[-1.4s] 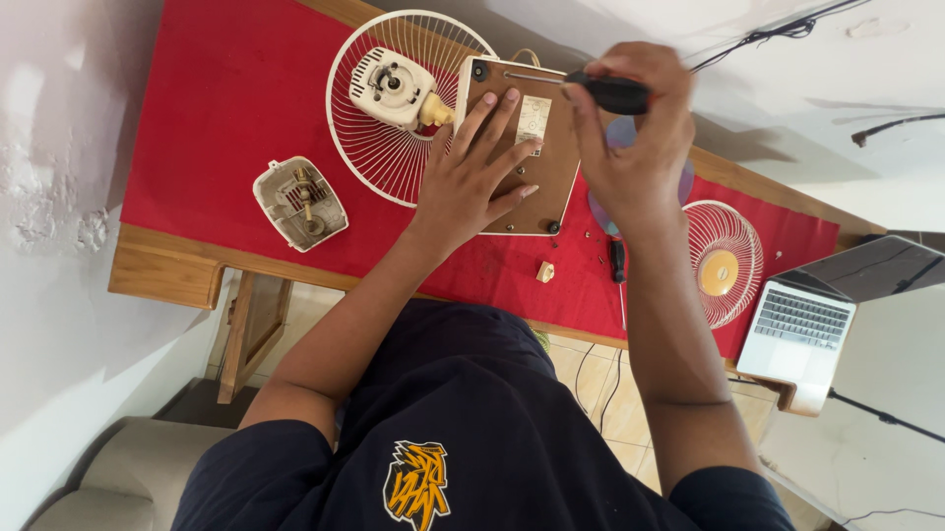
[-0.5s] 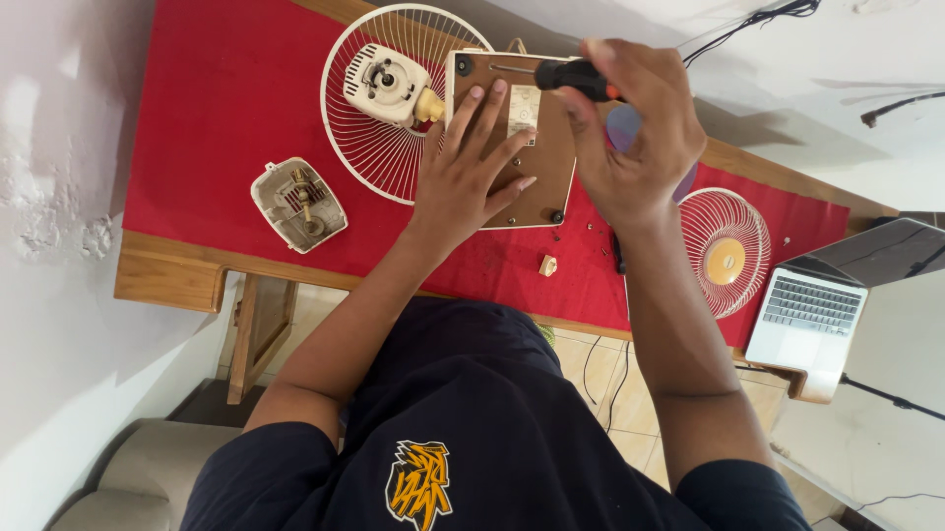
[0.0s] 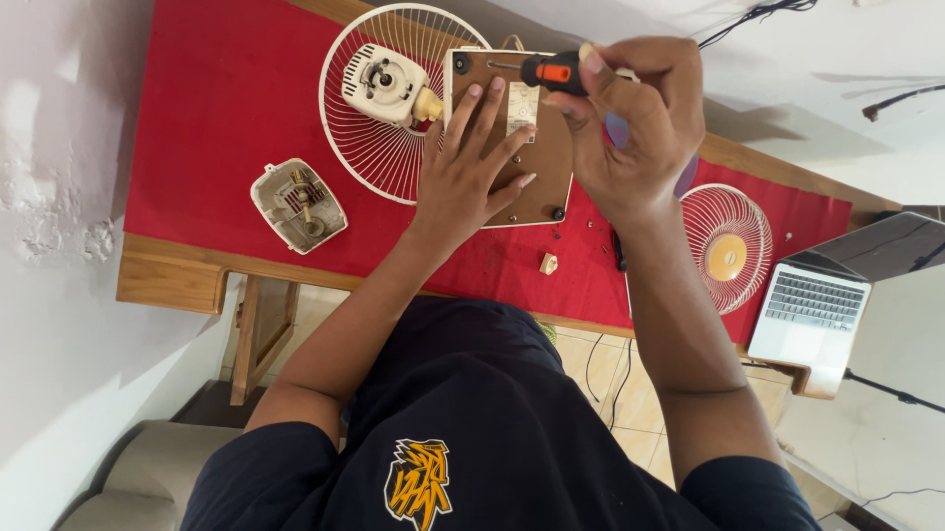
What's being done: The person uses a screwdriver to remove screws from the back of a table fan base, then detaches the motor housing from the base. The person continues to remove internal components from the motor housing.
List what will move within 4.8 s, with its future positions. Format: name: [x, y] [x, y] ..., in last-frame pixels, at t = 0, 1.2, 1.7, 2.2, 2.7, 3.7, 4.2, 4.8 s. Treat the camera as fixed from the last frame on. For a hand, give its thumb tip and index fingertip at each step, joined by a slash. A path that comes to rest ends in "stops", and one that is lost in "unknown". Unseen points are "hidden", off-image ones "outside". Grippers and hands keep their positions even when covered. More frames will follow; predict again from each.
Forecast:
black and orange screwdriver: [542, 71] [568, 86] [554, 84] [559, 75] [545, 77] [568, 70] [570, 85] [568, 80]
right hand: [554, 93]/[587, 64] [568, 80]/[625, 101] [546, 106]/[609, 114] [554, 96]/[624, 91] [547, 102]/[580, 66] [564, 86]/[599, 65] [566, 108]/[612, 62] [550, 86]/[609, 59]

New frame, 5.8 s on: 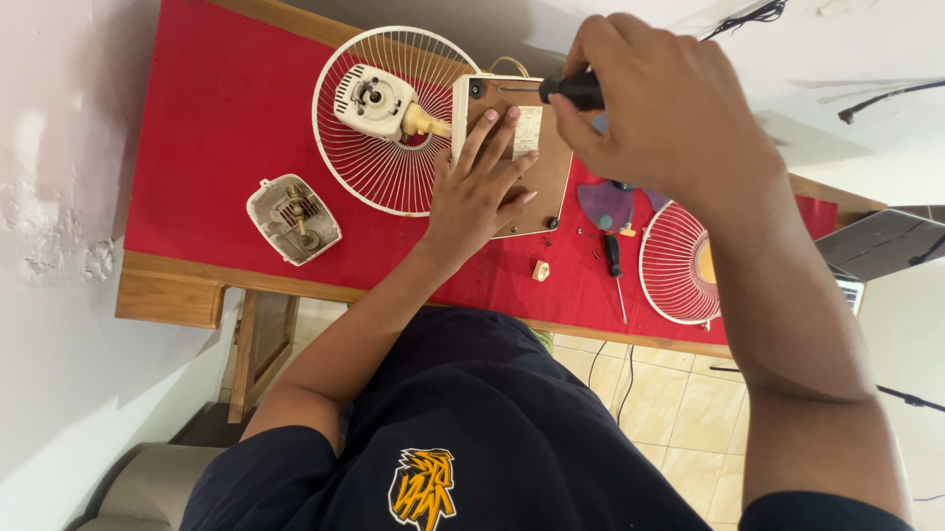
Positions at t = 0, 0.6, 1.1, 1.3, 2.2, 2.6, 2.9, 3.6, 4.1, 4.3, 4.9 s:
black and orange screwdriver: [555, 90] [555, 95] [563, 90] [552, 92] [546, 111] [594, 95] [667, 159] [576, 206] [608, 196] [619, 195] [647, 190]
white fan base with stand: [514, 155] [511, 154] [507, 150] [509, 153] [507, 157] [510, 158] [504, 165] [538, 187] [544, 190] [552, 193] [558, 193]
left hand: [532, 196]/[530, 157] [531, 193]/[529, 154] [530, 187]/[525, 147] [531, 192]/[528, 153] [530, 198]/[527, 158] [529, 194]/[528, 159] [501, 179]/[517, 151] [552, 231]/[530, 172] [454, 192]/[434, 158] [371, 150]/[321, 124] [318, 95]/[267, 94]
right hand: [556, 103]/[591, 70] [554, 112]/[596, 73] [543, 95]/[599, 52] [541, 107]/[574, 76] [543, 115]/[588, 104] [598, 104]/[627, 105] [619, 175]/[633, 183] [536, 227]/[543, 218] [541, 207]/[567, 208] [557, 208]/[582, 208] [577, 203]/[612, 207]

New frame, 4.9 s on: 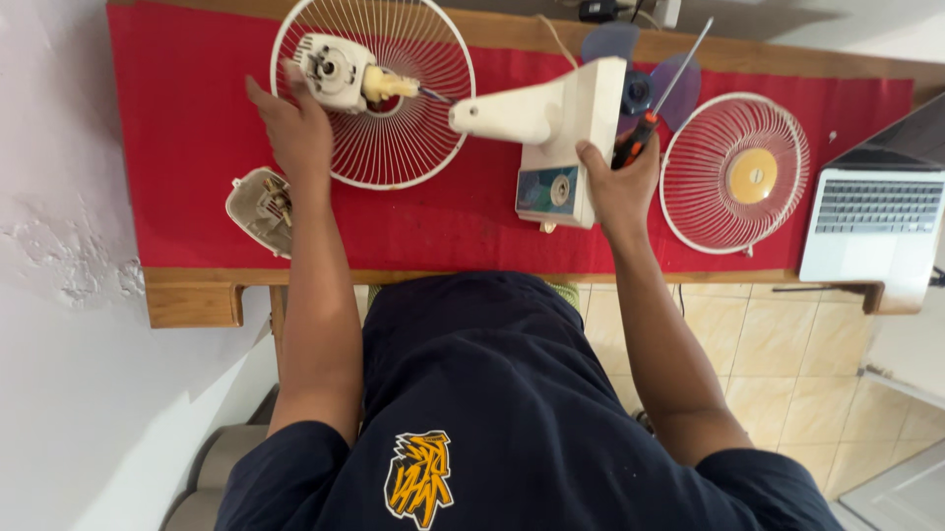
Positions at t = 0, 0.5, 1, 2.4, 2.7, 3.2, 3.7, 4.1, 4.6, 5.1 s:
black and orange screwdriver: [653, 115] [645, 118] [590, 122] hidden hidden [566, 205] stops
white fan base with stand: [561, 136] [554, 137] [500, 140] [499, 155] [499, 155] [499, 155] [499, 155] [499, 155] [513, 149] [506, 157]
fan motor with white housing: [335, 72] [343, 64] [343, 41] [389, 67] [378, 70] [428, 23] [572, 7] [577, 46] [564, 46] [548, 47]
white rear fan grille with center hole: [374, 89] [376, 83] [364, 56] [384, 82] [387, 82] [385, 81] [352, 88] [355, 96] stops
left hand: [291, 71]/[247, 80] [276, 78]/[286, 84] [235, 32]/[228, 11] [279, 66]/[280, 46] [281, 60]/[286, 46] [280, 61]/[283, 58] [264, 93]/[243, 82] [317, 92]/[258, 62] [553, 150]/[543, 87] [549, 154]/[548, 93]
right hand: [581, 144]/[621, 142] [580, 142]/[609, 144] [546, 141]/[557, 143] [442, 168]/[489, 61] [399, 113]/[401, 11] [429, 62]/outside [550, 29]/outside [576, 27]/[578, 64] [563, 21]/[567, 69] [536, 29]/[596, 16]

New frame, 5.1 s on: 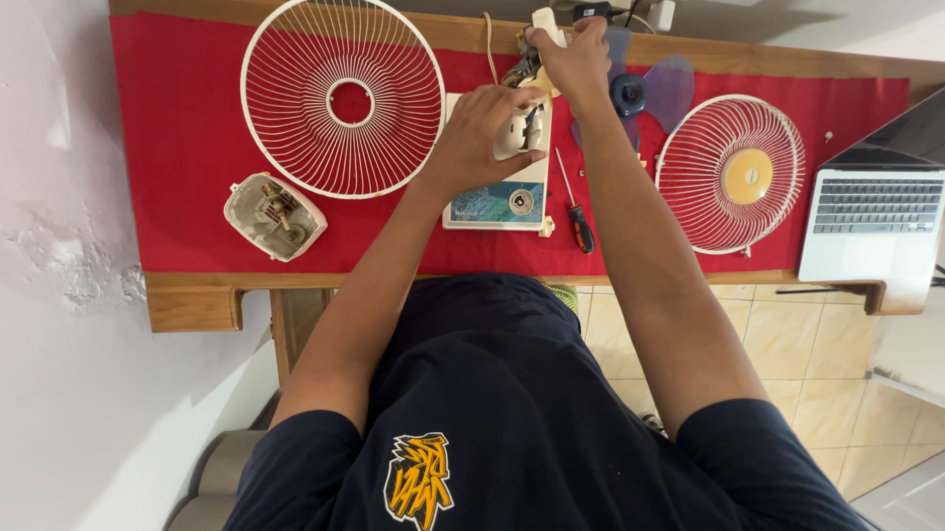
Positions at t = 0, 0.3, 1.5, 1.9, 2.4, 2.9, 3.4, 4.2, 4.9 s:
fan motor with white housing: [539, 49] [536, 76] stops
small yellowish control knob: [546, 226] [546, 226] [540, 199] [535, 201] [521, 202] [521, 203] [536, 198] [524, 203] [518, 205]
left hand: [542, 156]/[538, 95] [539, 160]/[537, 103] [523, 235]/[487, 124] stops
right hand: [528, 30]/[589, 16] [572, 91]/[596, 70] [547, 199]/[546, 193] [543, 204]/[544, 198] [530, 211]/[522, 201] [535, 219]/[526, 211] [545, 204]/[551, 174] [537, 204]/[545, 174] [526, 212]/[522, 204]

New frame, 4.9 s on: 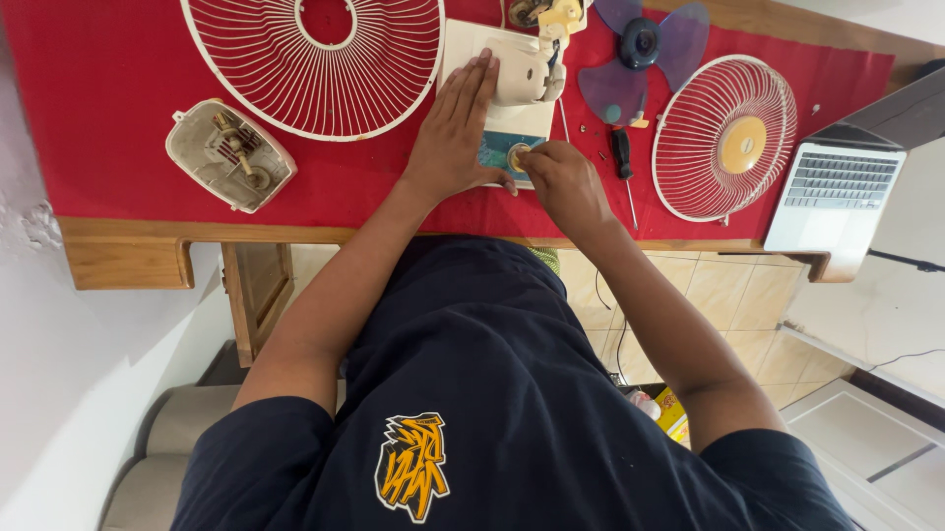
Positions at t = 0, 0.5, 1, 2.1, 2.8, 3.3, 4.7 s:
fan motor with white housing: [549, 12] [549, 12] [549, 12] [549, 12] outside outside outside
left hand: [519, 197]/[490, 62] [514, 200]/[491, 63] [517, 196]/[489, 63] [521, 195]/[491, 64] [536, 139]/[521, 37] [542, 116]/[529, 46] [572, 125]/[556, 40]
right hand: [524, 164]/[521, 156] [519, 157]/[522, 147] [525, 156]/[524, 154] [538, 169]/[553, 195] outside outside [594, 46]/outside

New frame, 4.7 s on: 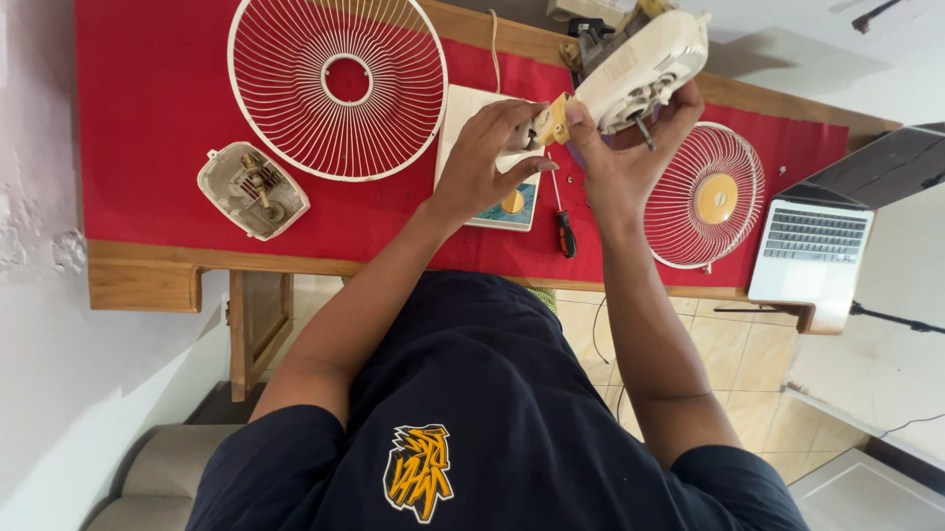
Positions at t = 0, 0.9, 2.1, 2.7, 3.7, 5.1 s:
white fan base with stand: [492, 159] [475, 160] [476, 160] [483, 163] [477, 159] [474, 152]
fan motor with white housing: [638, 68] [604, 136] [597, 142] [604, 98] [574, 169] [574, 138]
left hand: [555, 173]/[542, 106] [538, 159]/[553, 115] [543, 162]/[553, 112] [548, 162]/[548, 110] [537, 161]/[546, 127] [529, 164]/[538, 124]
right hand: [572, 111]/[668, 78] [545, 176]/[686, 125] [546, 188]/[668, 145] [555, 162]/[668, 56] [543, 190]/[615, 186] [562, 176]/[624, 131]

